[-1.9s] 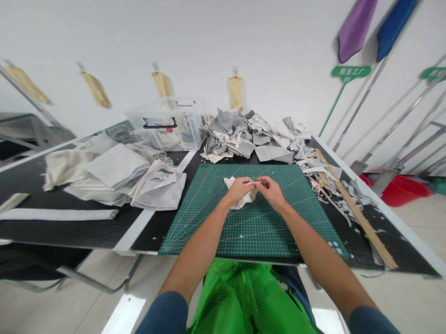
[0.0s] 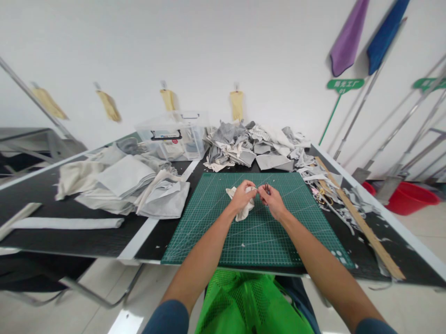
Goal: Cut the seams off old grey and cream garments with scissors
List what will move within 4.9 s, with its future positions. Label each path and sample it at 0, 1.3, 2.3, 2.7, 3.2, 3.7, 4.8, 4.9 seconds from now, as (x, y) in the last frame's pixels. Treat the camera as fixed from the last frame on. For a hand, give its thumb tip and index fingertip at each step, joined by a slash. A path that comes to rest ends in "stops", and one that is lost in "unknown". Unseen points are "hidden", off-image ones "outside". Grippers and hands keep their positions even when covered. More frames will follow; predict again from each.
cream fabric piece: (244, 208) (245, 207) (245, 208) (244, 207) (245, 207) (244, 208) (248, 197) (251, 201)
small dark thread scissors: (267, 190) (263, 192) (268, 189) (265, 192) (265, 193) (270, 189) (275, 199) (278, 191)
right hand: (259, 189)/(260, 193) (256, 193)/(254, 190) (261, 190)/(258, 188) (259, 193)/(256, 191) (259, 193)/(256, 191) (264, 188)/(262, 191) (268, 196)/(268, 194) (271, 194)/(271, 191)

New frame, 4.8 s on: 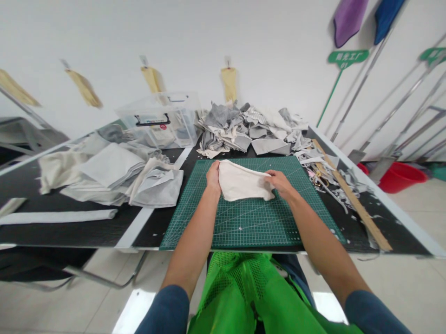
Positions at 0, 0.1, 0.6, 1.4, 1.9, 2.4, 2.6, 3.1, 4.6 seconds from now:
cream fabric piece: (243, 183) (246, 186) (250, 193) (250, 191) (254, 188) (248, 185) (245, 184) (251, 181) (254, 180)
small dark thread scissors: (271, 184) (274, 175) (269, 178) (271, 172) (278, 169) (267, 179) (263, 181) (274, 177) (278, 168)
right hand: (264, 181)/(264, 179) (267, 178)/(267, 176) (259, 180)/(262, 182) (260, 175)/(264, 178) (268, 168)/(270, 172) (257, 179)/(264, 184) (250, 180)/(257, 187) (266, 168)/(270, 171) (272, 165)/(271, 168)

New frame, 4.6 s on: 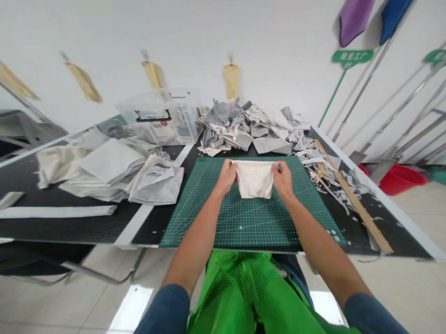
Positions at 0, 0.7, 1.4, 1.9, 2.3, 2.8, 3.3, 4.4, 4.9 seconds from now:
cream fabric piece: (254, 179) (242, 183) (168, 182) stops
light grey fabric piece: (272, 146) (272, 146) (272, 146) (272, 146) (272, 146) (270, 144) (264, 151) (246, 176) (244, 177)
small dark thread scissors: (279, 168) (247, 180) (196, 186) (212, 174) (250, 164) (264, 157) (264, 165) (271, 181) (271, 172)
left hand: (237, 167)/(235, 166) (239, 181)/(239, 166) (169, 179)/(175, 177) (194, 175)/(192, 171) (233, 167)/(234, 164) (248, 164)/(249, 160) (248, 167)/(250, 160) (234, 169)/(236, 169) (233, 173)/(231, 172)
right hand: (274, 164)/(272, 167) (240, 171)/(242, 175) (192, 185)/(191, 179) (211, 178)/(209, 176) (245, 164)/(245, 160) (261, 150)/(265, 145) (259, 161)/(259, 158) (265, 166)/(260, 174) (261, 172)/(263, 175)

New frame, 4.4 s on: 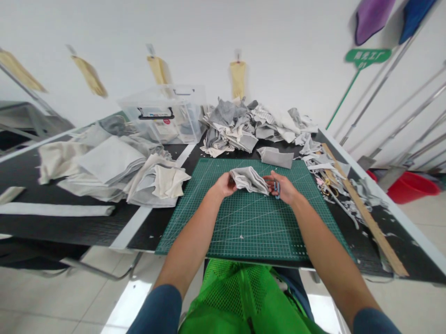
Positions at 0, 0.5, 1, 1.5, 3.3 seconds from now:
light grey fabric piece: (249, 180) (247, 181) (251, 185) (250, 198) (255, 206)
small dark thread scissors: (276, 187) (277, 178) (275, 178) (273, 178) (266, 180)
left hand: (237, 173)/(239, 172) (236, 177)/(234, 175) (244, 183)/(248, 182) (255, 192)/(252, 190) (252, 178)/(252, 178)
right hand: (270, 171)/(264, 180) (265, 178)/(268, 180) (266, 186)/(267, 178) (265, 184)/(267, 176) (258, 179)/(261, 183)

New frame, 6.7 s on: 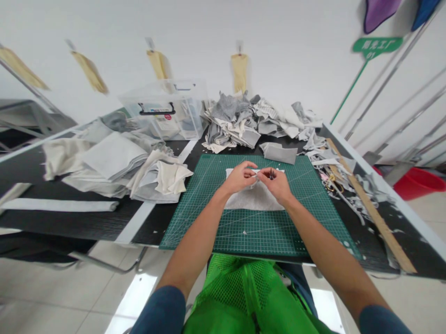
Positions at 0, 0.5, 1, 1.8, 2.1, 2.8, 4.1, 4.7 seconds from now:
left hand: (260, 180)/(258, 170) (259, 172)/(259, 175) (255, 168)/(252, 169) (259, 171)/(258, 170) stops
right hand: (258, 175)/(259, 176) (263, 170)/(264, 172) (261, 173)/(259, 162) (261, 174)/(256, 169) stops

